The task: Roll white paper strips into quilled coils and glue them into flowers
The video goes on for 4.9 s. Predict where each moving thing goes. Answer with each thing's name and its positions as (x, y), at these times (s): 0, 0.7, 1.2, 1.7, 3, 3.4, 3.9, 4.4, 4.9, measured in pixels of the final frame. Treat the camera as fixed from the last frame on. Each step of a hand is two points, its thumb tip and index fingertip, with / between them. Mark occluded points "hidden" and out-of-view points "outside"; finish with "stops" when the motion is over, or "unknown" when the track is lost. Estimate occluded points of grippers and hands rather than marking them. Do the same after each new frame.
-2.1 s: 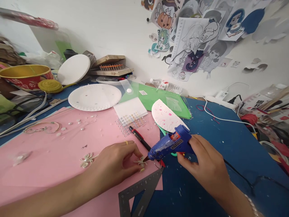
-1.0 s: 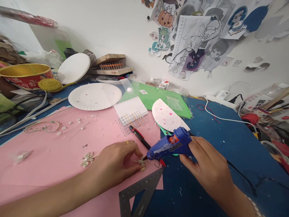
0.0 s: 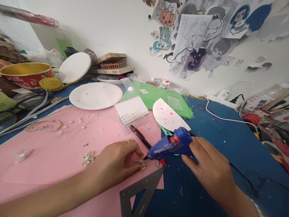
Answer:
blue hot glue gun: (174, 144) (175, 143) (196, 117) (191, 114) (186, 133) (183, 135) stops
left hand: (141, 164)/(140, 160) (141, 163)/(140, 160) (140, 159)/(136, 160) (136, 161)/(136, 161) (135, 163)/(138, 162) stops
right hand: (186, 149)/(182, 139) (186, 147)/(184, 139) (205, 126)/(193, 119) (203, 127)/(192, 117) (190, 140)/(191, 138) (192, 141)/(189, 138) (192, 140)/(188, 137) (189, 140)/(189, 138) (186, 141)/(190, 141)

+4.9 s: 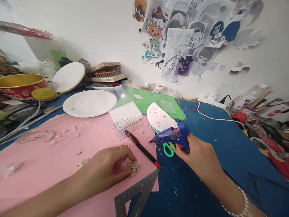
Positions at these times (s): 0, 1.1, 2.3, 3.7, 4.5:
blue hot glue gun: (174, 136) (173, 137) (173, 136) (185, 135) (177, 140)
right hand: (179, 142)/(182, 142) (180, 143)/(181, 139) (178, 142)/(180, 140) (188, 140)/(190, 134) (186, 143)/(186, 140)

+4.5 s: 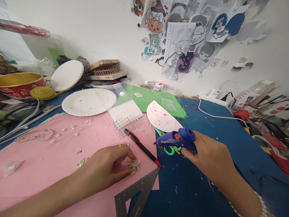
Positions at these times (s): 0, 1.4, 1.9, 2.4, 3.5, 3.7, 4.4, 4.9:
blue hot glue gun: (178, 139) (182, 132) (186, 131) (185, 127) (168, 149) stops
right hand: (186, 142)/(187, 139) (182, 140)/(185, 137) (184, 139)/(192, 149) (182, 140)/(184, 137) (177, 152)/(179, 158) (179, 152)/(177, 155) (178, 153)/(173, 151) (179, 153)/(174, 151)

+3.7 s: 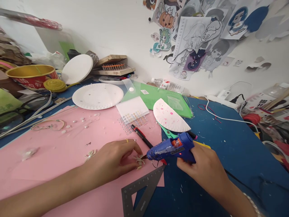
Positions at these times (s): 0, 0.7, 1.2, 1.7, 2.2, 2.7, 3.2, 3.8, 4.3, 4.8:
blue hot glue gun: (174, 148) (174, 149) (174, 149) (174, 150) (174, 150) (174, 150) (175, 150) (176, 149) (184, 144) (197, 130)
right hand: (186, 152)/(184, 154) (185, 152)/(180, 150) (186, 152)/(180, 150) (187, 152)/(182, 152) (186, 152)/(181, 152) (186, 151)/(182, 153) (187, 151)/(183, 154) (188, 151)/(184, 153) (191, 148)/(192, 155) (189, 142)/(195, 142)

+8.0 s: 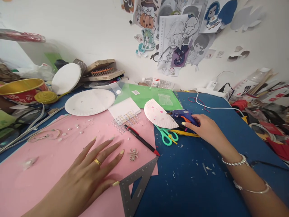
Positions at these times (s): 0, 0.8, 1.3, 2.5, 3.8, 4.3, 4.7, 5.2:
white quilled paper flower: (133, 154) (133, 154) (133, 154) (135, 160) (137, 162) stops
right hand: (184, 122)/(190, 117) (165, 149)/(163, 131) (157, 164)/(149, 164) (155, 150)/(150, 148) (140, 158)/(134, 161) (140, 158)/(134, 160) (154, 158)/(141, 157) (150, 167)/(138, 160)

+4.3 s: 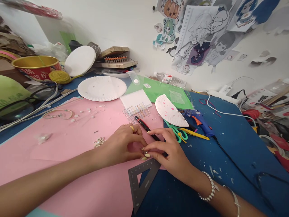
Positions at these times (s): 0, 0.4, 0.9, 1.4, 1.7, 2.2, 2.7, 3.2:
right hand: (150, 150)/(144, 150) (164, 152)/(151, 148) (159, 160)/(147, 151) (159, 160)/(147, 152) (159, 160)/(147, 152) (160, 162)/(146, 152) (158, 162)/(146, 153) (169, 149)/(158, 139)

